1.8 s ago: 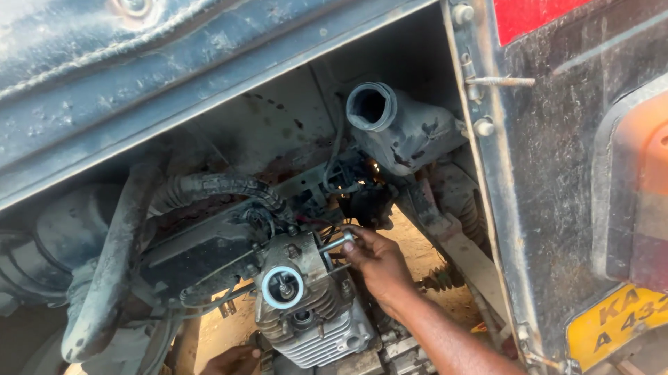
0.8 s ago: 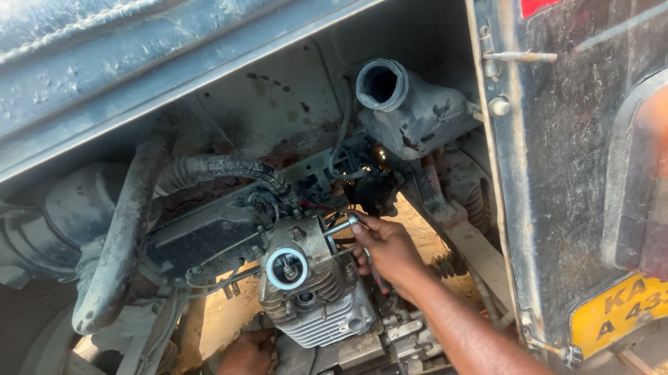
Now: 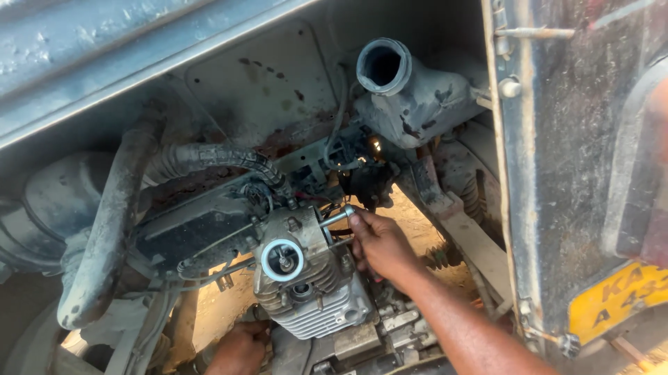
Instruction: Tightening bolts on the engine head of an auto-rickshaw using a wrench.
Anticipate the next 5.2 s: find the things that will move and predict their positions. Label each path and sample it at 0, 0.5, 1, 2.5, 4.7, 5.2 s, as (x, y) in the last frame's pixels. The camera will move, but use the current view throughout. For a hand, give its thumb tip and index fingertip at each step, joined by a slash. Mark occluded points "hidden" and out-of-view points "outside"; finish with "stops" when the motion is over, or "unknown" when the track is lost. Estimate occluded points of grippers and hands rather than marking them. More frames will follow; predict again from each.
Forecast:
red-handled ratchet wrench with socket: (354, 221) (363, 250) (350, 223) (339, 218) (319, 194) (324, 194)
left hand: (265, 335)/(271, 326) (266, 328)/(268, 323) (264, 320)/(265, 319) (263, 321)/(263, 318) unknown
right hand: (349, 223)/(341, 215) (350, 213)/(343, 224) (348, 225)/(344, 215) (341, 225)/(339, 212) (306, 177)/(313, 196) (313, 166)/(326, 169)

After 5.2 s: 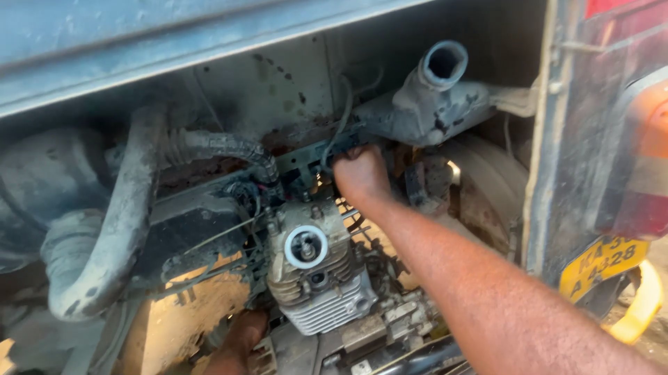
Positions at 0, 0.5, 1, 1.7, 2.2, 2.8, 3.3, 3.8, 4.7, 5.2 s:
red-handled ratchet wrench with socket: (350, 182) (361, 186) (374, 190) (423, 227) (423, 237) (388, 184) (367, 140) (380, 210) (387, 191) (373, 169)
left hand: (265, 309)/(269, 316) (262, 329)/(261, 328) (254, 329)/(256, 331) (258, 353)/(268, 334) (262, 340)/(265, 339) (265, 313)/(264, 314) (267, 308)/(269, 304) (261, 314)/(259, 318) (266, 309)/(266, 313) (260, 309)/(261, 310)
right hand: (341, 155)/(352, 159) (343, 154)/(348, 158) (359, 196)/(356, 201) (409, 221)/(398, 209) (405, 236)/(395, 227) (358, 162)/(377, 192) (358, 134)/(362, 141) (354, 186)/(376, 210) (359, 174)/(388, 199) (343, 146)/(370, 183)

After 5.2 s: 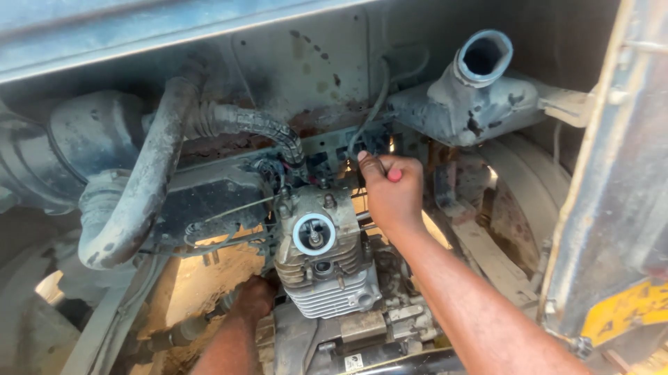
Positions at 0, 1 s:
red-handled ratchet wrench with socket: (386, 179) (384, 165)
left hand: (272, 290)/(273, 291) (273, 288)/(282, 275)
right hand: (361, 153)/(382, 192) (373, 151)/(387, 152)

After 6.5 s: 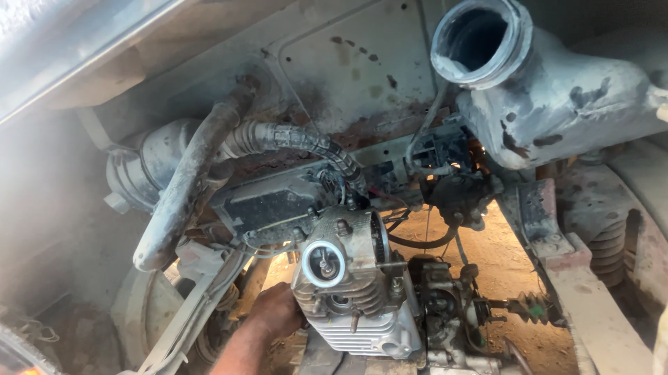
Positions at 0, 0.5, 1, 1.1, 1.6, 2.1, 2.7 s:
left hand: (305, 318)/(303, 308) (306, 317)/(305, 307) (300, 321)/(295, 311) (295, 307)/(299, 303) (314, 307)/(320, 301) (295, 260)/(297, 256) (266, 271)/(267, 266)

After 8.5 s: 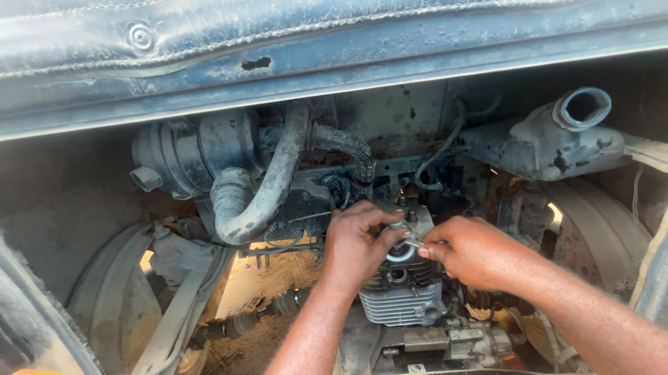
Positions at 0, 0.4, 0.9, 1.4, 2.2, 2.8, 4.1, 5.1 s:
silver combination spanner: (420, 245) (421, 244) (424, 244) (424, 242) (426, 241) (429, 240) (476, 290) (431, 224)
left hand: (406, 231)/(397, 215) (414, 228)/(399, 216) (416, 237)/(407, 222) (409, 230)/(396, 221) (411, 240)/(414, 222) (406, 238)/(425, 219) (413, 233)/(420, 216) (410, 230)/(414, 219)
right hand: (416, 252)/(426, 253) (417, 252)/(428, 251) (419, 250)/(426, 248) (420, 248)/(426, 248) (426, 245)/(429, 244) (429, 247)/(431, 244) (421, 255)/(429, 265) (426, 226)/(441, 224)

